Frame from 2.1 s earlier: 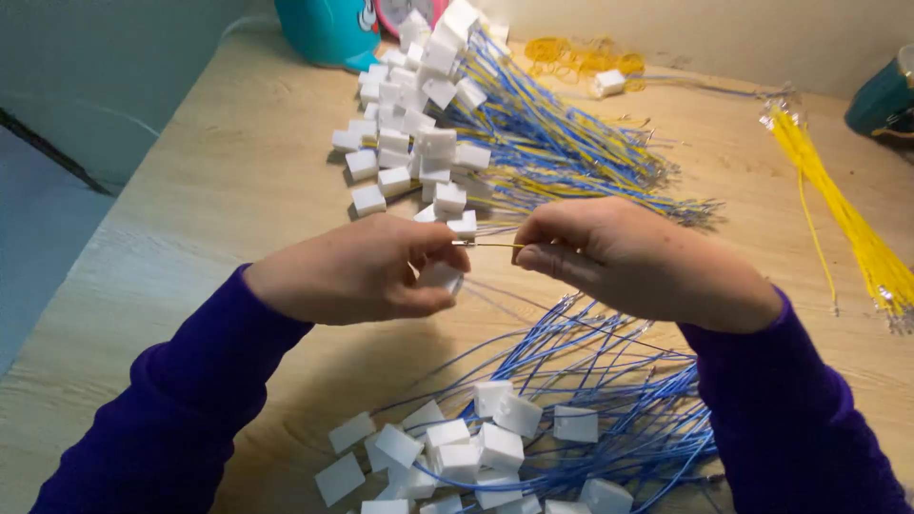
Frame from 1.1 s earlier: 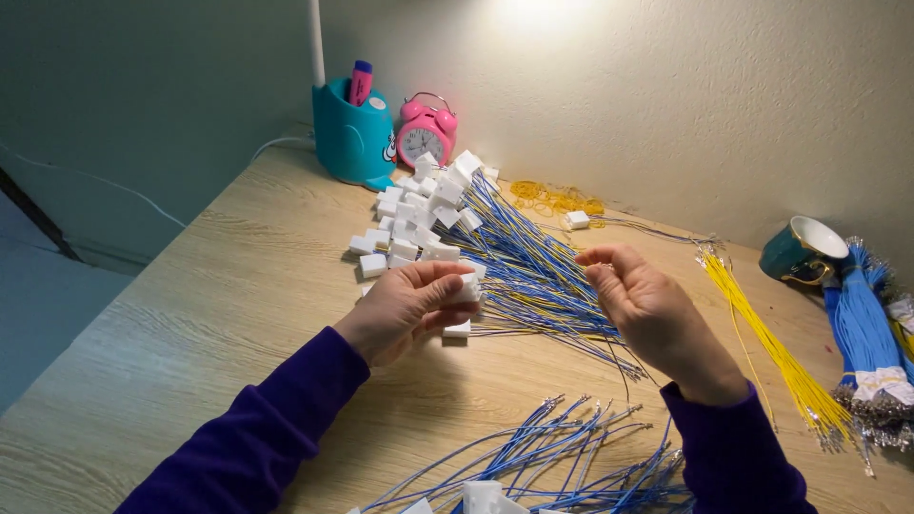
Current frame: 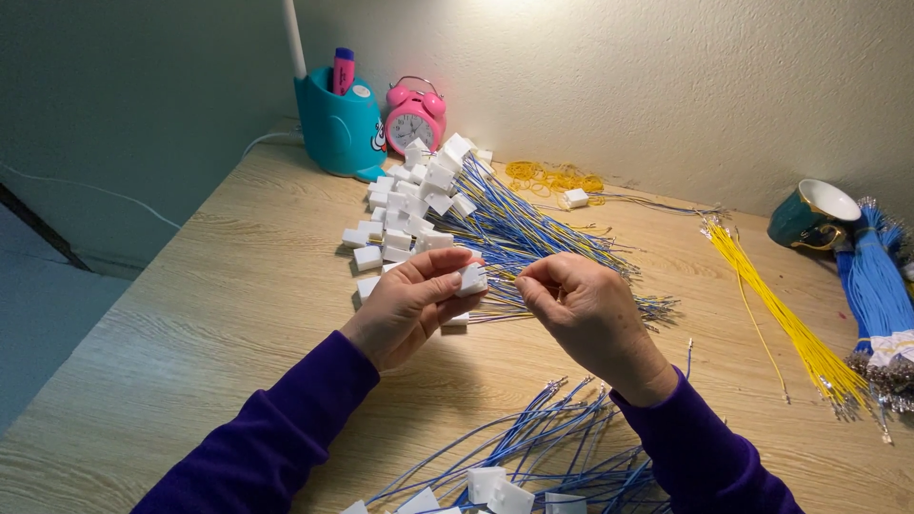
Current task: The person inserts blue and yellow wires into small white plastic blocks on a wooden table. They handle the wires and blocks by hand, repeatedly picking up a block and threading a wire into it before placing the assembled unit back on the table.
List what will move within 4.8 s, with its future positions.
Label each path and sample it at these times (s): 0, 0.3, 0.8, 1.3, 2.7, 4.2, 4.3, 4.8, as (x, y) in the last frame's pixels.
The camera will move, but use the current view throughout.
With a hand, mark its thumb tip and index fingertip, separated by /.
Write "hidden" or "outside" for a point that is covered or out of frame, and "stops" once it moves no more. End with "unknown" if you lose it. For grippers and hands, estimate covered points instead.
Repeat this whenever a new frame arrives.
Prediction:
white block with blue wires: (471, 280) (474, 281) (475, 286) (477, 291) (481, 297) (425, 267) hidden hidden
white block with blue wires: outside outside outside outside outside outside (371, 460) (466, 350)
yellow wire: (514, 278) (511, 281) (513, 287) (509, 294) (507, 299) hidden hidden hidden
left hand: (460, 274)/(469, 253) (463, 277)/(472, 255) (463, 282)/(476, 260) (472, 290)/(482, 265) (478, 295)/(486, 266) (428, 280)/(444, 257) (445, 291)/(455, 271) (468, 322)/(487, 300)
right hand: (525, 278)/(519, 282) (523, 280)/(518, 289) (521, 285)/(523, 295) (513, 291)/(518, 303) (512, 296)/(517, 304) (450, 434)/(458, 438) (472, 405)/(489, 399) (559, 318)/(563, 329)

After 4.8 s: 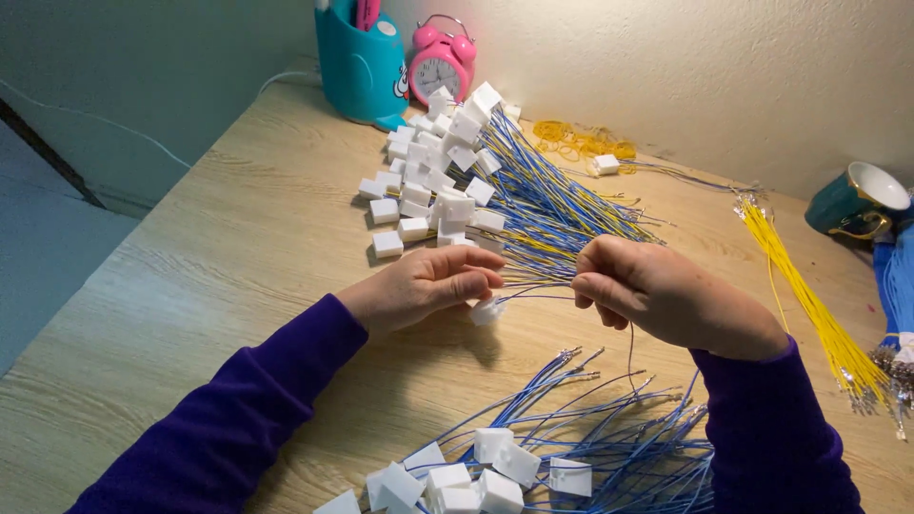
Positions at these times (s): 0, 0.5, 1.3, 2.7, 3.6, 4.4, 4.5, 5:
white block with blue wires: (487, 310) (481, 265) (482, 255) (460, 269) (482, 273) (491, 278) (486, 268) (486, 265)
yellow wire: hidden hidden hidden hidden (585, 251) (525, 269) (533, 271) (520, 299)
left hand: (487, 283)/(507, 263) (483, 274)/(497, 252) (476, 262)/(485, 242) (448, 265)/(463, 246) (477, 265)/(491, 250) (489, 267)/(499, 259) (482, 259)/(496, 244) (478, 260)/(493, 236)
right hand: (582, 286)/(585, 298) (574, 259)/(568, 239) (614, 258)/(620, 271) (781, 235)/(787, 255) (587, 253)/(590, 248) (530, 273)/(524, 273) (539, 270)/(535, 272) (528, 292)/(525, 298)

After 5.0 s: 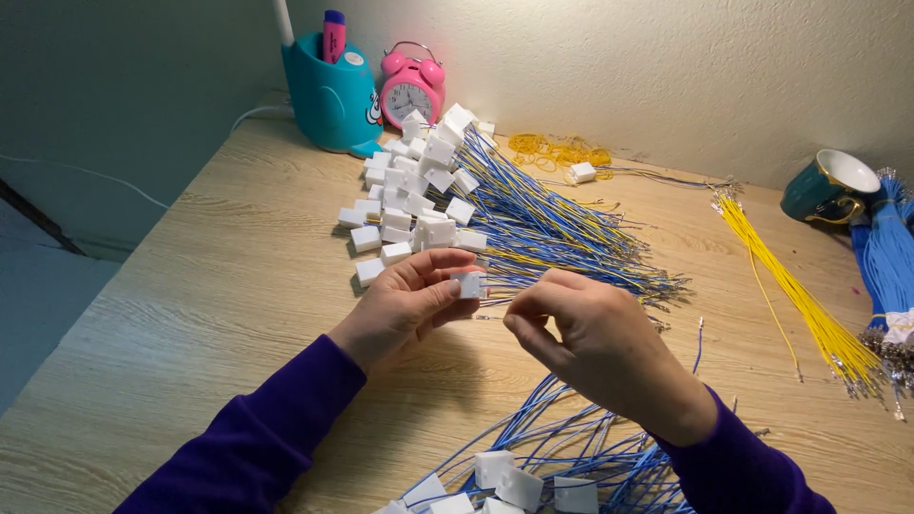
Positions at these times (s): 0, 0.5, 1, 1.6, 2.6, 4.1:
white block with blue wires: (468, 286) (471, 290) (474, 293) (475, 298) (444, 177) hidden
white block with blue wires: hidden hidden hidden hidden outside (427, 391)
yellow wire: (504, 318) (512, 292) (513, 296) (501, 299) (537, 213) hidden
left hand: (460, 281)/(473, 256) (460, 284)/(475, 257) (459, 287)/(474, 260) (465, 293)/(478, 266) (451, 175)/(453, 156) (453, 292)/(481, 298)
right hand: (512, 311)/(508, 318) (522, 288)/(520, 296) (519, 293)/(519, 299) (510, 300)/(502, 305) (596, 246)/(593, 247) (505, 423)/(520, 426)

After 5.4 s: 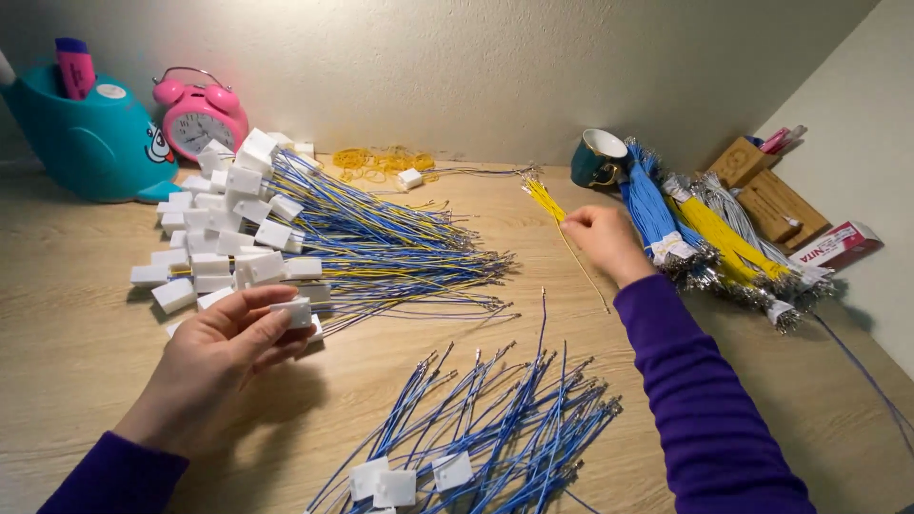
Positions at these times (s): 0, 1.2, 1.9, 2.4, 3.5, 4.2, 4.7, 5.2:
white block with blue wires: (291, 314) (299, 321) (301, 330) (306, 324) (308, 321) (312, 323) (319, 321) (262, 224)
yellow wire: hidden (554, 193) (360, 308) (365, 299) (361, 310) (349, 323) (359, 328) (385, 236)
left hand: (280, 317)/(295, 294) (288, 322)/(301, 303) (294, 312)/(308, 307) (295, 322)/(308, 302) (293, 323)/(310, 299) (299, 324)/(316, 301) (306, 319)/(321, 297) (260, 226)/(261, 208)
right hand: (563, 226)/(563, 228) (557, 191)/(559, 199) (369, 304)/(369, 312) (378, 295)/(374, 304) (370, 306)/(368, 311) (357, 315)/(356, 322) (360, 316)/(350, 328) (450, 247)/(446, 247)

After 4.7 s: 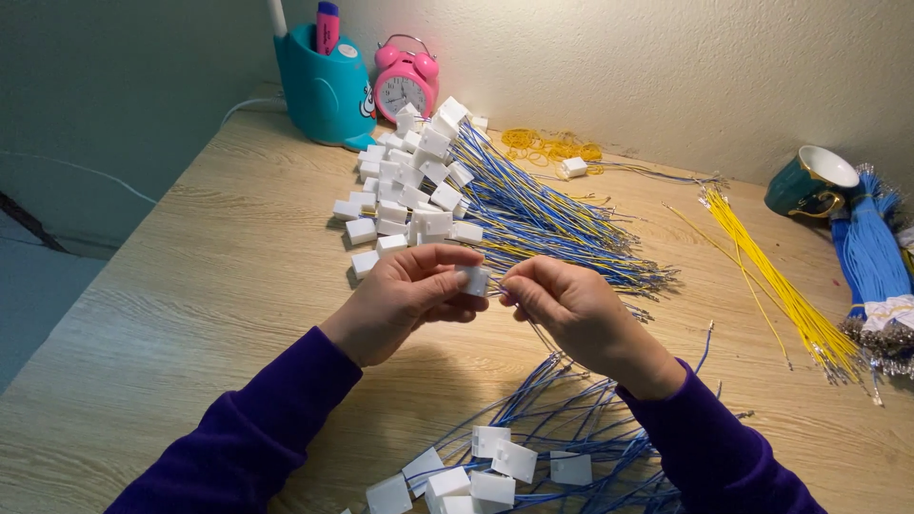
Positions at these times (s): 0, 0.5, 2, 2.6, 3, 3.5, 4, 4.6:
white block with blue wires: (474, 280) (442, 181) hidden hidden hidden hidden hidden hidden
white block with blue wires: (514, 460) (514, 460) (514, 460) (514, 460) (499, 454) (576, 293) (464, 249) (473, 295)
yellow wire: (510, 297) (547, 216) hidden hidden hidden hidden hidden hidden
left hand: (467, 275)/(481, 259) (441, 183)/(445, 167) (464, 306)/(485, 293) (470, 312)/(491, 300) (507, 348)/(522, 335) (487, 300)/(511, 274) (457, 253)/(469, 230) (470, 295)/(482, 270)
right hand: (514, 286)/(501, 295) (609, 243)/(603, 241) (589, 480)/(589, 442) (548, 451)/(563, 450) (521, 457)/(524, 452) (602, 314)/(585, 315) (557, 314)/(544, 333) (676, 347)/(652, 356)

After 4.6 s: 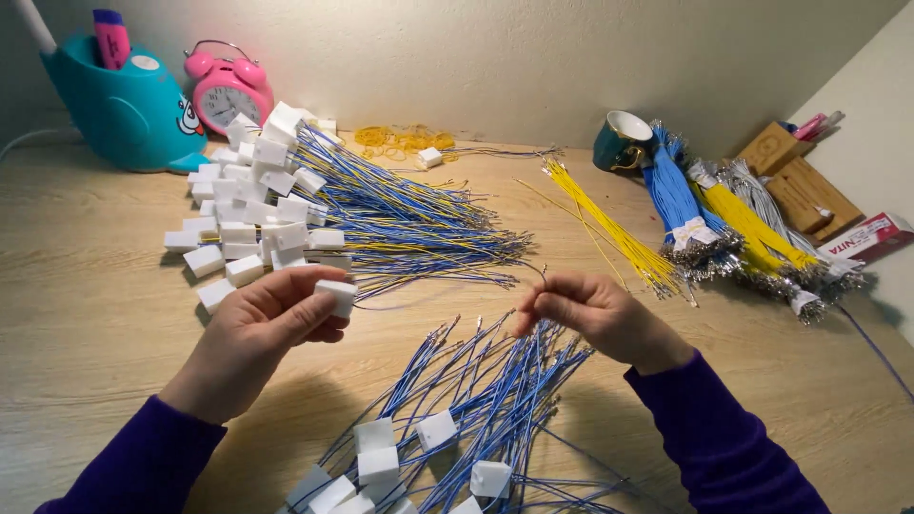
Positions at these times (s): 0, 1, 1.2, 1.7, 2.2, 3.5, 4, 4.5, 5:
white block with blue wires: (336, 298) (336, 285) (337, 296) (340, 297) (347, 298) (290, 183) (278, 192) hidden hidden
yellow wire: (564, 210) (513, 149) (418, 247) (386, 290) (379, 289) (388, 232) (404, 195) hidden hidden
left hand: (331, 299)/(342, 272) (321, 284)/(334, 266) (320, 293)/(336, 271) (323, 296)/(340, 274) (332, 297)/(347, 276) (286, 176)/(288, 163) (267, 182)/(273, 175) (276, 219)/(255, 237) (364, 368)/(382, 348)
right hand: (525, 300)/(509, 313) (516, 154)/(519, 152) (421, 255)/(422, 250) (389, 289)/(388, 290) (386, 285)/(385, 293) (459, 265)/(467, 278) (486, 201)/(485, 204) (511, 450)/(518, 447) outside

